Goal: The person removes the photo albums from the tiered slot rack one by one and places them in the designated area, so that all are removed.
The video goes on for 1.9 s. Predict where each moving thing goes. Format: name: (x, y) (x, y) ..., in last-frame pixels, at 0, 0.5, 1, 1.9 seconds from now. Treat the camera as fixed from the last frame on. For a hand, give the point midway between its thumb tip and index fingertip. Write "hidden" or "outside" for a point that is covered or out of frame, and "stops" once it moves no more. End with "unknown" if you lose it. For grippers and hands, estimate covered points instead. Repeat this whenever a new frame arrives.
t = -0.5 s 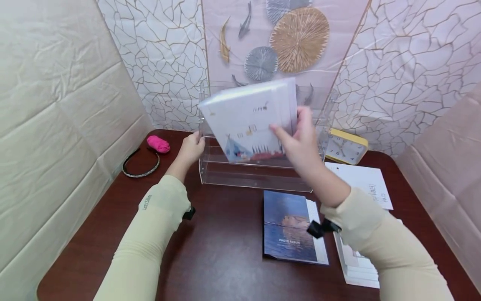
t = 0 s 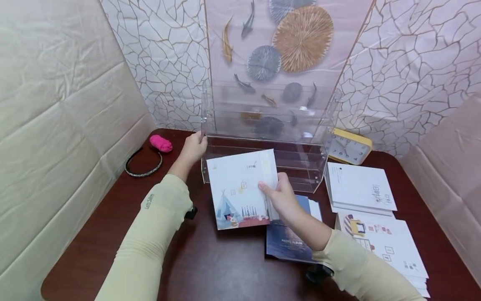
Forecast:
stack of white photo albums with teepee illustration: (243, 189) (234, 211) (225, 219) hidden
right hand: (269, 179) (257, 199) (249, 215) unknown

